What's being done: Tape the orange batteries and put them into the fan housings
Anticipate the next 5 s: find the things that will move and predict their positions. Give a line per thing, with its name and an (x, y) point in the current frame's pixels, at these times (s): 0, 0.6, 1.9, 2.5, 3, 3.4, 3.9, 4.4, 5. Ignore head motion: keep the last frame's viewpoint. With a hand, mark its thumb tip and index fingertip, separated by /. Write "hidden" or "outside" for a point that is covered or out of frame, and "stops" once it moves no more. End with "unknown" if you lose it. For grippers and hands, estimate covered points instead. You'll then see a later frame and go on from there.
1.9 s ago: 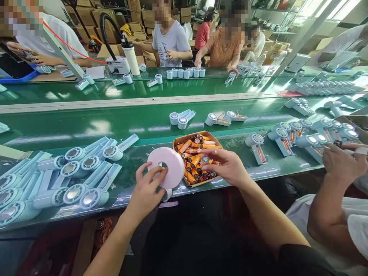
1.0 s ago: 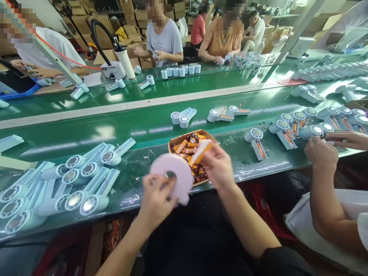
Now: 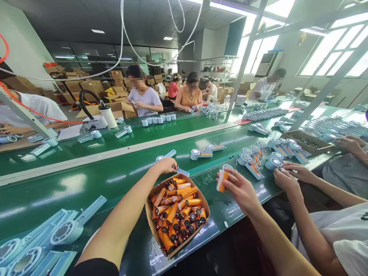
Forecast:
white foam tape roll: (92, 242) (92, 242) (92, 242) (121, 232) (124, 236) (127, 238) (141, 244) (150, 251) (101, 242)
orange battery: (223, 181) hidden hidden (213, 154) stops
orange battery: hidden hidden hidden hidden hidden (181, 191) (164, 239) (189, 219) (238, 200)
left hand: (178, 171)/(177, 168) (183, 167)/(182, 163) (140, 225)/(142, 212) (113, 258)/(112, 239) unknown
right hand: (221, 181)/(220, 171) (184, 171)/(180, 168) (192, 170)/(187, 167) outside outside (196, 193)/(188, 191) (170, 251)/(169, 226) (204, 206)/(204, 196) (241, 197)/(238, 195)

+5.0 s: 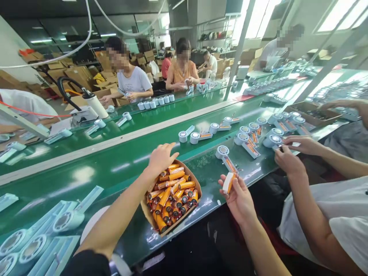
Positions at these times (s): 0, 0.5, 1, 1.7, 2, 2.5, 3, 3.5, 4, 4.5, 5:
white foam tape roll: (95, 226) (95, 226) (95, 226) (95, 226) (95, 226) (95, 226) (101, 230) (76, 242) (113, 242) (126, 237) (135, 228)
orange battery: (229, 182) (237, 188) (188, 146) hidden hidden hidden (183, 145) stops
orange battery: hidden hidden hidden hidden hidden hidden hidden hidden (179, 188) (178, 188) (172, 207)
light blue fan housing: (186, 134) (183, 138) (179, 150) (177, 150) (176, 150) (170, 150) (177, 147) stops
left hand: (175, 156)/(174, 146) (178, 145)/(182, 140) (176, 153)/(174, 151) (181, 147)/(179, 145) (182, 145)/(181, 144) (171, 156)/(173, 149) (100, 256)/(109, 234) (114, 247)/(104, 226) (134, 255)/(129, 226) (138, 255)/(139, 230) (128, 251)/(144, 227)
right hand: (233, 178)/(232, 177) (237, 182)/(232, 177) (186, 144)/(186, 140) (179, 154)/(178, 149) (181, 152)/(182, 150) (185, 152)/(185, 152) (166, 163)/(164, 163) outside (185, 187)/(181, 184) (182, 188)/(179, 186) (163, 216)/(164, 196)

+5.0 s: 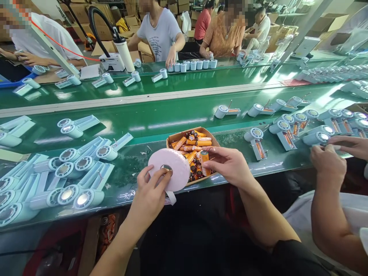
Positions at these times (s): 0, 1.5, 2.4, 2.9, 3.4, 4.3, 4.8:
white foam tape roll: (168, 169) (140, 169) (140, 169) (140, 169) (140, 169) (150, 165) (161, 164)
orange battery: (205, 163) (283, 168) hidden hidden (205, 110) stops
light blue fan housing: (114, 148) (157, 123) (177, 120) (179, 119) (200, 98) stops
left hand: (157, 185)/(172, 173) (156, 128)/(159, 126) (178, 118)/(179, 121) (181, 116)/(182, 119) (149, 164)/(150, 161) (150, 183)/(152, 169) (163, 184)/(163, 169)
right hand: (197, 166)/(195, 152) (282, 171)/(286, 162) (186, 123)/(183, 122) (183, 126)/(183, 125) (198, 129)/(195, 128) (203, 142)/(199, 140) (210, 136)/(207, 138)

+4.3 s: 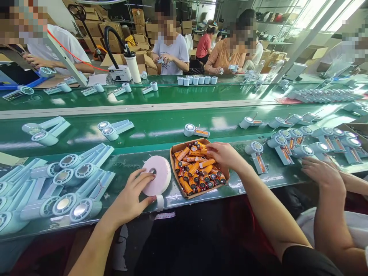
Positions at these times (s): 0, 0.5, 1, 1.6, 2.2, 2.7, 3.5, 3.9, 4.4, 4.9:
white foam tape roll: (156, 175) (169, 175) (164, 171) (172, 169) (142, 171) (141, 172) (141, 172) (141, 172) (138, 173) (140, 164)
orange battery: hidden (209, 146) (207, 155) (201, 163) (223, 167) (232, 166) hidden hidden (215, 128) (215, 128)
light blue fan housing: (117, 130) (117, 130) (117, 130) (117, 130) (117, 130) (155, 127) (180, 132) (179, 131) (210, 128) (210, 128)
left hand: (152, 193)/(154, 178) (166, 195)/(167, 179) (165, 189)/(164, 176) (171, 189)/(176, 173) (143, 167)/(145, 162) (154, 135)/(157, 131) (182, 135)/(180, 131) (181, 132)/(180, 129) (137, 188)/(140, 176) (149, 182)/(141, 168)
right hand: (206, 153)/(202, 151) (212, 148)/(210, 149) (204, 155)/(199, 152) (192, 171)/(192, 163) (219, 172)/(221, 162) (230, 170)/(234, 157) (184, 137)/(182, 135) (185, 136)/(182, 137) (210, 157)/(205, 157) (178, 250)/(185, 242)

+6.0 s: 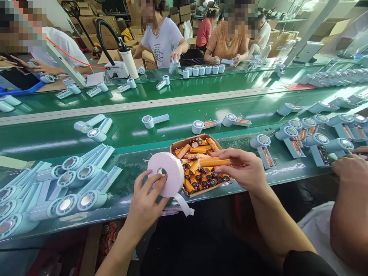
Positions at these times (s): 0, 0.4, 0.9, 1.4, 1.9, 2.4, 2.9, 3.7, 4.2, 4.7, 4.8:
white foam tape roll: (166, 174) (167, 175) (169, 170) (159, 169) (194, 152) (204, 162) (142, 168) (130, 169) stops
orange battery: (214, 162) (209, 176) (201, 172) (229, 147) (244, 151) (256, 155) (282, 141) (270, 160) (212, 119) hidden hidden
light blue fan housing: (154, 120) (154, 120) (154, 120) (154, 120) (154, 120) (154, 120) (154, 120) (193, 126) (199, 127) stops
left hand: (163, 189)/(167, 178) (162, 189)/(171, 179) (161, 183)/(175, 172) (171, 184)/(167, 176) (195, 173)/(190, 155) (189, 177)/(199, 166) (145, 185)/(146, 174) (183, 133)/(191, 129) (194, 132)/(193, 128) (198, 128)/(196, 124) (199, 127)/(197, 123)
right hand: (212, 170)/(216, 158) (209, 177)/(212, 158) (194, 182)/(191, 161) (220, 158)/(228, 143) (230, 160)/(246, 149) (235, 161)/(257, 155) (273, 145)/(287, 140) (262, 162)/(267, 153) (207, 119)/(206, 114) (199, 132)/(195, 127) (198, 134)/(195, 130)

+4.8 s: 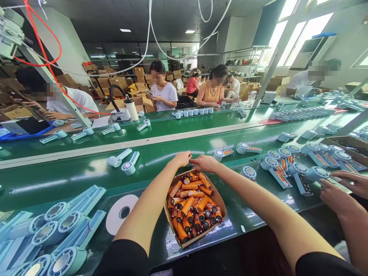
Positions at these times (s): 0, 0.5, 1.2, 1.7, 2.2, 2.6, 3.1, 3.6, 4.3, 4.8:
white foam tape roll: (122, 214) (122, 214) (139, 213) (129, 220) (154, 216) (162, 217) (165, 222) (172, 223) (171, 212) (130, 210)
orange battery: hidden hidden hidden hidden (206, 187) (202, 210) (207, 208) (195, 213) (207, 207) (257, 189)
left hand: (192, 161)/(190, 157) (155, 188)/(158, 182) (140, 228)/(140, 219) (143, 240)/(137, 217) (149, 239)/(156, 221) (152, 237)/(164, 222) (161, 238)/(170, 226) (163, 239)/(176, 228) (164, 231)/(181, 219) (136, 227)/(138, 207)
right hand: (192, 168)/(190, 164) (203, 162)/(199, 161) outside (195, 193)/(191, 190) (208, 185)/(201, 175) (200, 217)/(206, 194) (202, 212)/(214, 207) (191, 218)/(200, 211) (198, 213)/(198, 200) (256, 190)/(261, 175)

